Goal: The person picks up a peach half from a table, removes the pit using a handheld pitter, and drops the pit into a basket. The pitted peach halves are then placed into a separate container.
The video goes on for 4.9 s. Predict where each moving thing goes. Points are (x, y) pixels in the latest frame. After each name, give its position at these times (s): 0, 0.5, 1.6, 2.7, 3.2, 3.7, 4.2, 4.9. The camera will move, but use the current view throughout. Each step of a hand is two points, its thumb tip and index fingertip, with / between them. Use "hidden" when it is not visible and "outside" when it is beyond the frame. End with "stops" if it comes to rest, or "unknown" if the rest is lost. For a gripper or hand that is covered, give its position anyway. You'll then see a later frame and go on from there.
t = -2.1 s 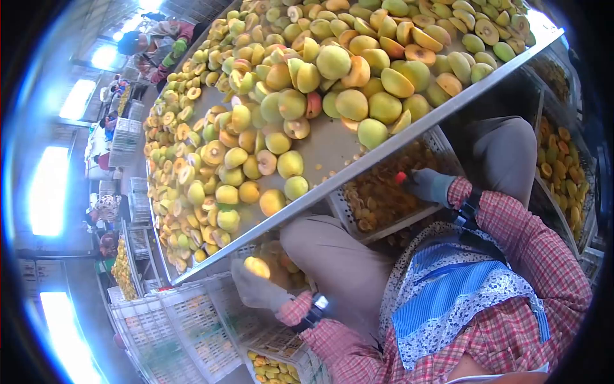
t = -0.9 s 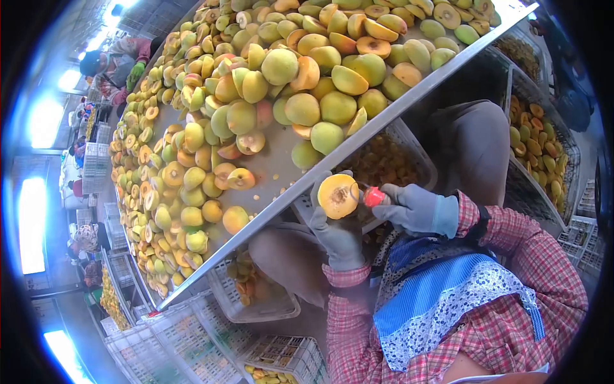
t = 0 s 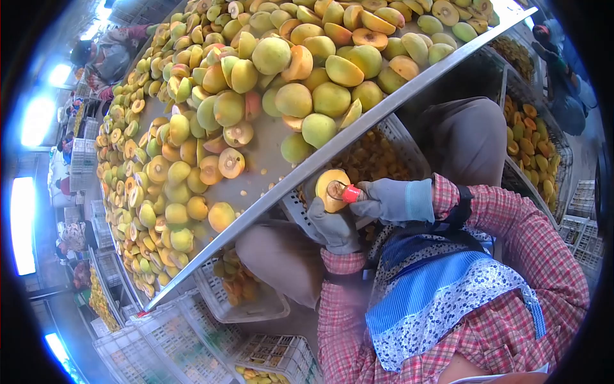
red-collared peach pitter: (351, 194) (343, 193) (328, 195) (335, 191) (333, 193) (333, 192) (337, 194) (340, 189)
left hand: (315, 196)/(323, 178) (318, 184)/(297, 170) unknown
right hand: (354, 207)/(356, 204) (348, 206)/(351, 201) (334, 215)/(349, 222) (337, 211)/(345, 212) (350, 223)/(345, 216) (335, 203)/(349, 213) (339, 211)/(358, 220) (342, 204)/(352, 205)

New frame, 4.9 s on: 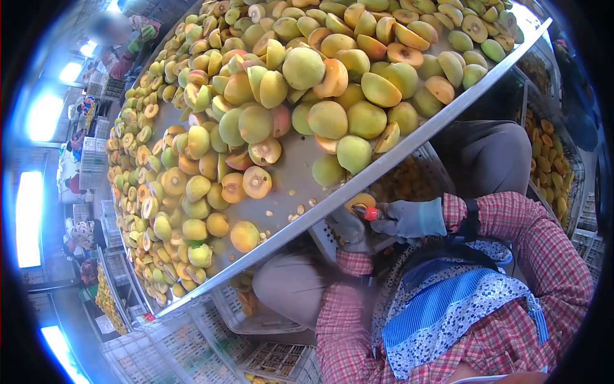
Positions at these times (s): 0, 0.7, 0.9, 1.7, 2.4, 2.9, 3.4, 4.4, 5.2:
red-collared peach pitter: (371, 213) (368, 211) (367, 213) (370, 215) (371, 218) (372, 217) (378, 223) (395, 168) (387, 196)
left hand: (349, 199)/(342, 190) (340, 201)/(335, 196) (347, 201)/(332, 191) (351, 202)/(333, 198) (337, 192)/(355, 182) (363, 194)/(345, 181) (350, 194)/(375, 198) (355, 205)/(333, 194) (235, 239)/(218, 242)
right hand: (374, 230)/(381, 228) (370, 226)/(372, 215) (371, 226)/(367, 210) (371, 229)/(377, 230) (374, 232)/(387, 242) (376, 228)/(393, 243) (385, 237)/(402, 244) (403, 196)/(403, 193) (398, 212)/(399, 197)

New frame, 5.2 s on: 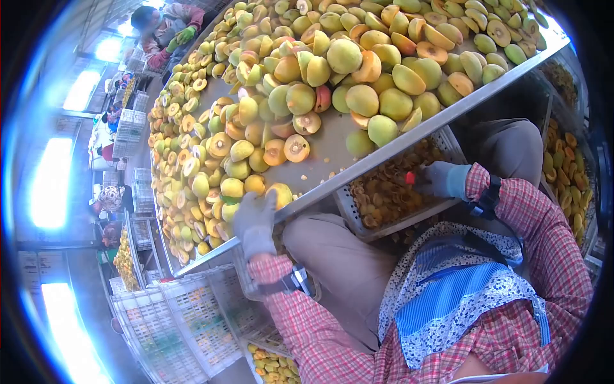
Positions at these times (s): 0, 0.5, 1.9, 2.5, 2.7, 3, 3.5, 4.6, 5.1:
red-collared peach pitter: (411, 178) (408, 178) (403, 192) (403, 191) (405, 195) (406, 197) (402, 197) (423, 169) (419, 191)
yellow-orange peach half: (278, 196) (359, 206) (391, 185) (390, 184) (392, 188) (401, 184) (393, 185) (392, 189) hidden
left hand: (271, 196)/(253, 199) (344, 215)/(346, 178) (375, 178)/(391, 171) (382, 180)/(387, 172) (373, 179)/(389, 171) (383, 170)/(398, 165) (364, 178)/(385, 168) (384, 179)/(371, 173) (250, 229)/(237, 225)
right hand: (419, 192)/(421, 180) (414, 191)/(422, 185) (408, 206)/(406, 195) (406, 206)/(402, 198) (410, 209)/(407, 204) (415, 210)/(410, 199) (408, 210)/(409, 203) (429, 178)/(437, 175) (428, 200)/(434, 193)

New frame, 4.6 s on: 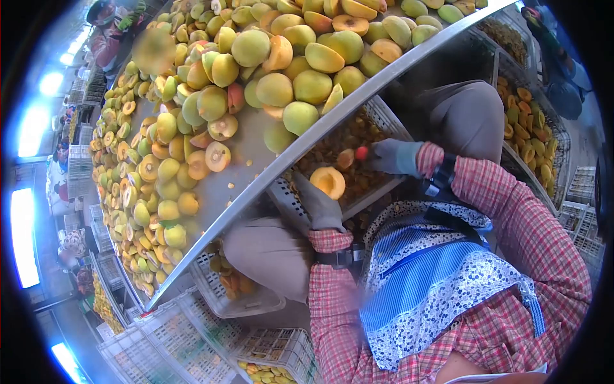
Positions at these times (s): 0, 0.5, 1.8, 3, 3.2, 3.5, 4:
red-collared peach pitter: (362, 153) (360, 177) (368, 166) (342, 184) (338, 184) (336, 184) (332, 187)
yellow peach half: hidden hidden (232, 113) (322, 184) (319, 180) (317, 180) (314, 181)
left hand: (314, 174)/(301, 168) (184, 255)/(172, 253) (251, 117)/(232, 94) (342, 196)/(300, 171) (320, 196)/(301, 167) (303, 194)/(301, 168) (298, 187)/(297, 172)
right hand: (369, 161)/(379, 157) (372, 185)/(379, 177) (377, 175)/(385, 169) (344, 203)/(347, 197) (340, 202)/(348, 195) (339, 200)/(349, 189) (335, 203)/(341, 197)

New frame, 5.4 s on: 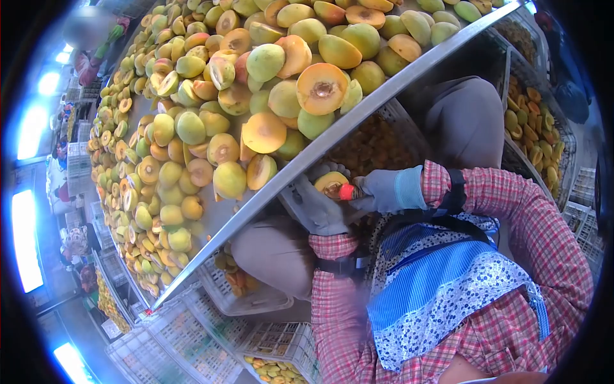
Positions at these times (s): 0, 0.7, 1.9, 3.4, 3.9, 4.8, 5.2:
red-collared peach pitter: (347, 192) (349, 193) (365, 161) (350, 190) (346, 196) (350, 198) (379, 151)
yellow peach half: (331, 185) (342, 176) hidden hidden hidden hidden hidden
yellow-green peach half: (229, 180) (229, 180) (235, 174) (331, 186) (330, 187) (342, 184) (296, 229)
left hand: (298, 169)/(302, 162) (310, 165)/(327, 157) (243, 186)/(225, 156) (307, 193)/(322, 167) (299, 186)/(321, 171) (308, 179)/(320, 156) (280, 225)/(276, 219)
right hand: (350, 207)/(359, 202) (359, 202)/(380, 212) (369, 176)/(379, 176) (354, 207)/(358, 197) (354, 213)/(357, 195) (360, 203)/(376, 220) (384, 159)/(390, 152)

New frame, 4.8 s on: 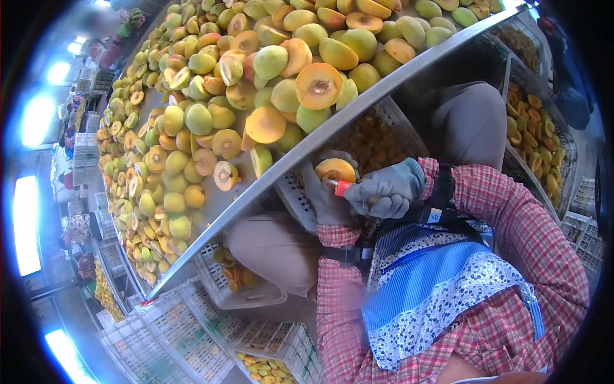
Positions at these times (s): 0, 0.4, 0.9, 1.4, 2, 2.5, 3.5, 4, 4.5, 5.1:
red-collared peach pitter: (342, 188) (376, 149) (366, 160) (360, 154) (343, 195) (343, 192) (348, 190) (377, 157) (366, 157) (363, 152)
yellow-green peach half: (335, 174) (290, 215) (229, 236) hidden hidden hidden hidden hidden hidden hidden
flat orange peach half: (265, 125) (265, 125) (266, 121) (146, 260) (312, 189) (322, 185) (336, 177) (279, 224) hidden hidden
red-blushed orange peach half: hidden hidden hidden (252, 148) (252, 148) (252, 148) (252, 148) (252, 148) (255, 143) (297, 204)
left hand: (302, 166)/(316, 148) (275, 208)/(272, 205) (281, 124)/(251, 113) (144, 247)/(132, 260) (281, 195)/(294, 171) (291, 192)/(309, 168) (296, 170)/(334, 165) (267, 224)/(267, 212) (263, 144)/(238, 131) (263, 212)/(283, 180)
right hand: (351, 193)/(367, 210) (380, 158)/(387, 152) (372, 171)/(382, 161) (364, 171)/(374, 159) (348, 214)/(357, 207) (344, 208)/(353, 199) (351, 201)/(375, 213) (380, 169)/(385, 162) (372, 171)/(379, 160) (363, 171)/(367, 167)

